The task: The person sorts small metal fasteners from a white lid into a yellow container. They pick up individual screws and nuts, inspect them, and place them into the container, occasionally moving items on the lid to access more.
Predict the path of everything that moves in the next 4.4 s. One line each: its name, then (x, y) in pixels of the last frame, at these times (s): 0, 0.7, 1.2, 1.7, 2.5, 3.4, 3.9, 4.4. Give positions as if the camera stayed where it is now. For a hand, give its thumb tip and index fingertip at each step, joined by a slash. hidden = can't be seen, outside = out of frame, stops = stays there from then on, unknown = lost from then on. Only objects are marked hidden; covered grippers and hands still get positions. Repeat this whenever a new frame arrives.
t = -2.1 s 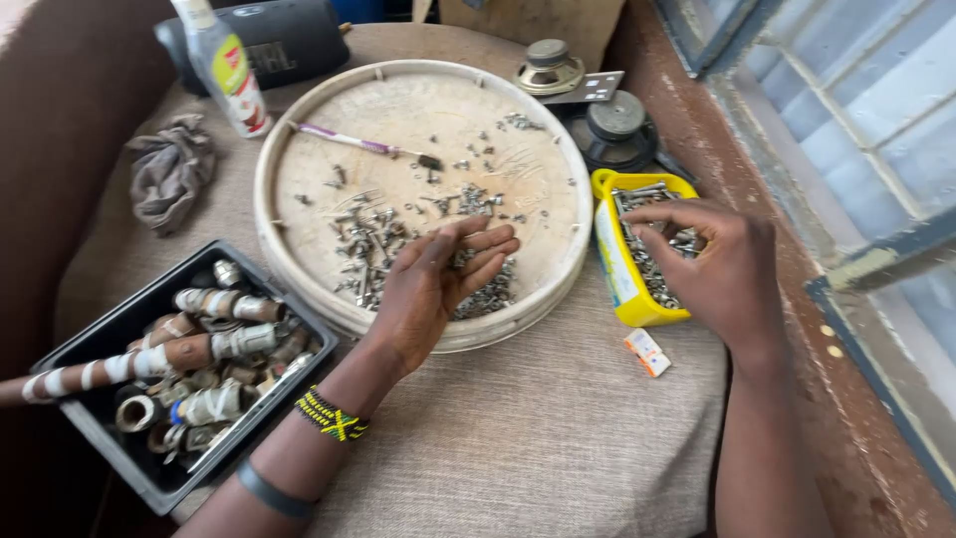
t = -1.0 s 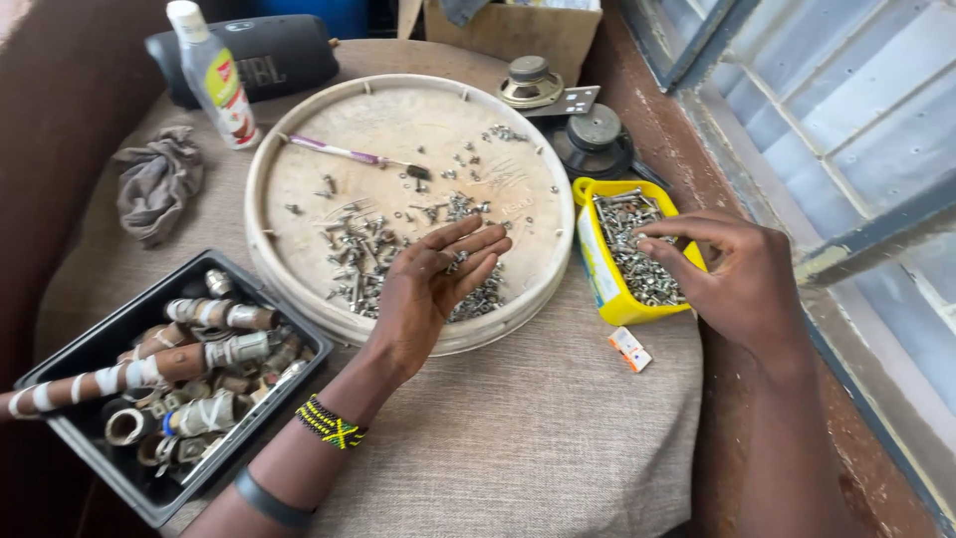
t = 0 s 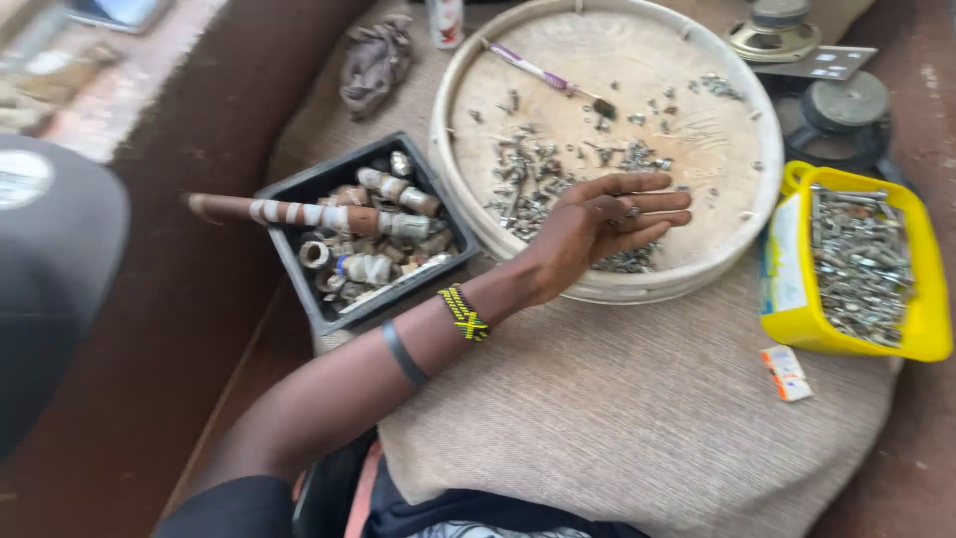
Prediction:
handful of small screws and nuts: (620, 215) (624, 221) (630, 227) (610, 207) (597, 211) (599, 205) stops
small metal nut: hidden hidden hidden hidden hidden (609, 205) (783, 219) hidden
left hand: (621, 207)/(662, 180) (627, 222)/(674, 194) (642, 235)/(687, 206) (610, 172)/(664, 177) (598, 196)/(639, 176) (597, 166)/(640, 174) (606, 175)/(649, 171) (601, 165)/(652, 174)
right hand: (707, 211)/(720, 152) (695, 189)/(714, 136) unknown

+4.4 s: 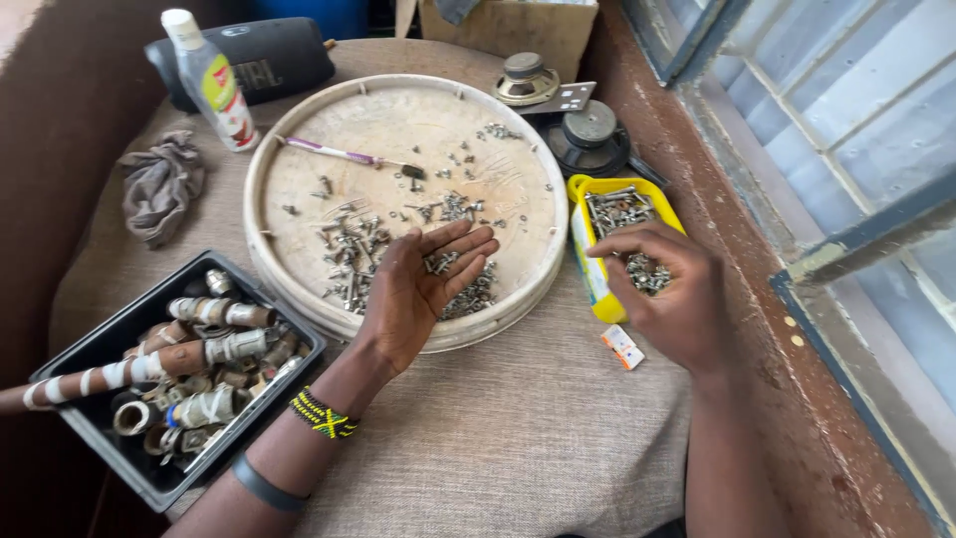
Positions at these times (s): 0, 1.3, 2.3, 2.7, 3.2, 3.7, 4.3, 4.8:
small silver screw: hidden hidden hidden hidden (465, 238) (637, 250) hidden hidden
left hand: (419, 231)/(469, 222) (443, 257)/(468, 220) (414, 220)/(474, 226) (416, 224)/(471, 229) (434, 249)/(470, 226) (444, 242)/(474, 227) (425, 228)/(471, 226) (440, 251)/(471, 228)
right hand: (609, 261)/(591, 248) (638, 253)/(638, 242) (490, 282)/(486, 255) (440, 269)/(427, 250) (472, 248)/(466, 226) (636, 260)/(635, 243) (494, 274)/(482, 254) (459, 270)/(456, 258)

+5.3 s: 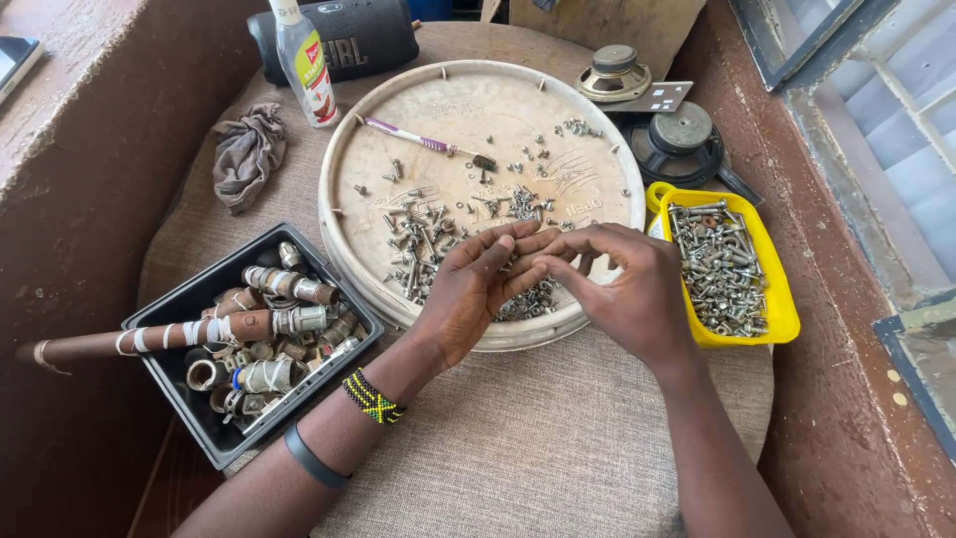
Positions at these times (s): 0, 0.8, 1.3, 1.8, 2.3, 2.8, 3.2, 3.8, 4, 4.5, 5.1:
handful of small screws and nuts: (508, 262) (503, 259) (510, 263) (509, 266) (503, 264) (504, 269) (509, 275) (513, 273) (512, 275) (487, 257) (479, 260)
small silver screw: hidden hidden hidden (533, 247) (591, 238) (754, 266) hidden hidden hidden hidden hidden
small silver screw: hidden hidden hidden hidden hidden hidden hidden (516, 246) (521, 242) (747, 267) hidden
left hand: (509, 243)/(538, 222) (485, 218)/(537, 223) (499, 239)/(535, 233) (508, 255)/(537, 228) (508, 240)/(542, 226) (511, 237)/(549, 234) (516, 236)/(559, 243) (514, 241)/(547, 248) (509, 242)/(546, 245) (492, 232)/(512, 204) (480, 215)/(516, 210)
right hand: (547, 262)/(552, 255) (611, 279)/(594, 249) (522, 273)/(517, 262) (545, 249)/(549, 239) (607, 242)/(595, 233) (767, 274)/(764, 264) (649, 282)/(645, 264) (528, 253)/(519, 240) (542, 247)/(539, 236) (753, 273)/(755, 264) (542, 288)/(536, 262)

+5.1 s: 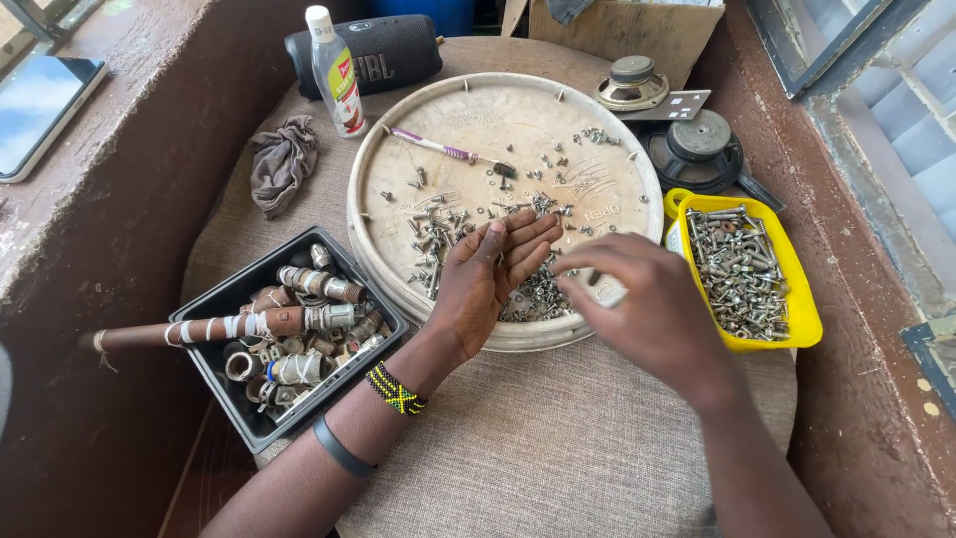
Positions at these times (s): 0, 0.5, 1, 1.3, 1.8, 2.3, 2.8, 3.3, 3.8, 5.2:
handful of small screws and nuts: (500, 262) (504, 260) (508, 254) (511, 262) (518, 264) (515, 262) (520, 266) (515, 257) (515, 261) hidden
left hand: (501, 217)/(536, 213) (500, 225)/(535, 213) (502, 226)/(533, 215) (510, 230)/(540, 221) (521, 229)/(542, 230) (508, 230)/(536, 221) (512, 233)/(541, 220) (512, 228)/(539, 215) (528, 231)/(539, 223) (562, 261)/(591, 228)
right hand: (561, 288)/(556, 262) (509, 270)/(506, 262) (553, 263)/(550, 253) (655, 273)/(659, 265) (759, 304)/(756, 285) (527, 267)/(519, 250) (516, 272)/(520, 258) (543, 269)/(545, 263) (756, 299)/(767, 286) (600, 289)/(605, 274)

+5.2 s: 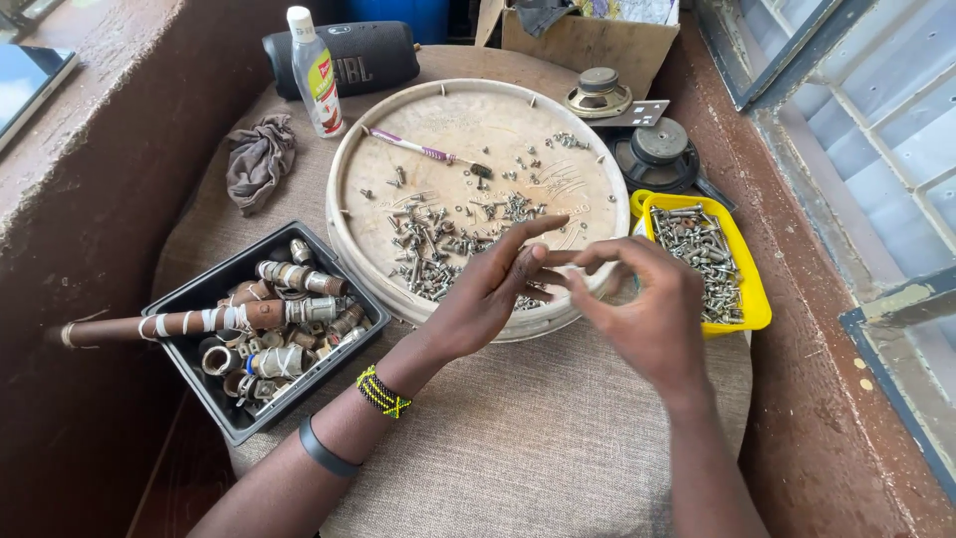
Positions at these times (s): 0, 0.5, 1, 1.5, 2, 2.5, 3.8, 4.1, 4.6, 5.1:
small metal washer: hidden hidden hidden (536, 255) (575, 235) (565, 245) (526, 239) (534, 238) (537, 233) (528, 215)
left hand: (540, 249)/(566, 220) (540, 309)/(523, 295) (525, 304)/(517, 296) (527, 265)/(522, 256) (533, 269)/(531, 264) (528, 305)/(526, 291) (527, 295)/(513, 289) (524, 280)/(520, 274) (528, 235)/(522, 229) (520, 223)/(524, 225)
right hand: (575, 276)/(579, 262) (755, 285)/(759, 261) (573, 266)/(557, 253) (544, 264)/(531, 240) (578, 241)/(574, 224) (574, 252)/(580, 246) (544, 247)/(526, 234) (550, 246)/(532, 231) (539, 237)/(533, 221) (534, 214)/(539, 204)

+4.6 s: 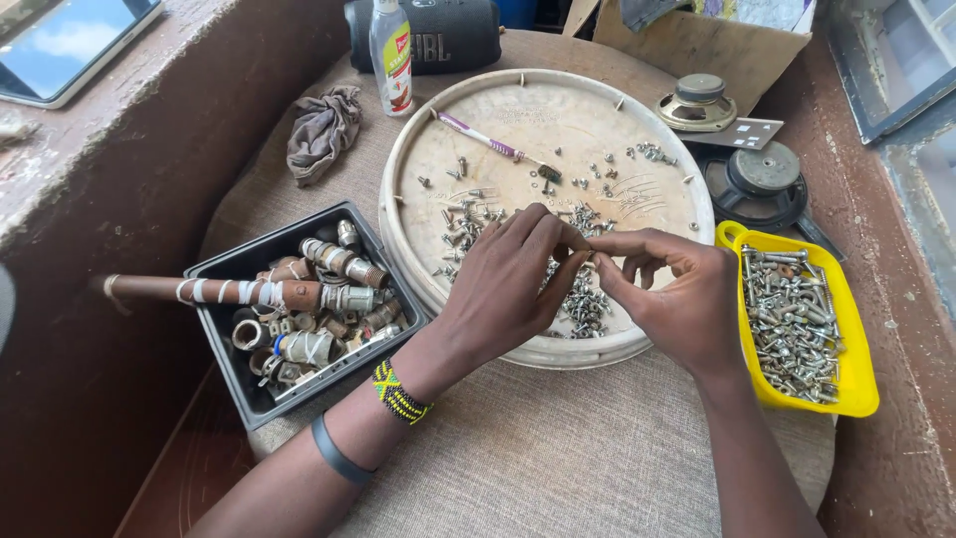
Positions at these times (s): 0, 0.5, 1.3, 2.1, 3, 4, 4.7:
small metal washer: (593, 254) (587, 234) (518, 154) hidden hidden hidden hidden
left hand: (583, 255)/(577, 248) (577, 243)/(580, 244) (557, 279)/(561, 275) (561, 288)/(563, 279) (574, 279)/(569, 273) (596, 343)/(592, 342) (581, 309)/(581, 299)
right hand: (595, 259)/(591, 240) (595, 235)/(603, 225) (521, 163)/(516, 152) (530, 176)/(534, 180) (558, 221)/(551, 220) (521, 206)/(514, 197) (537, 198)/(540, 189)

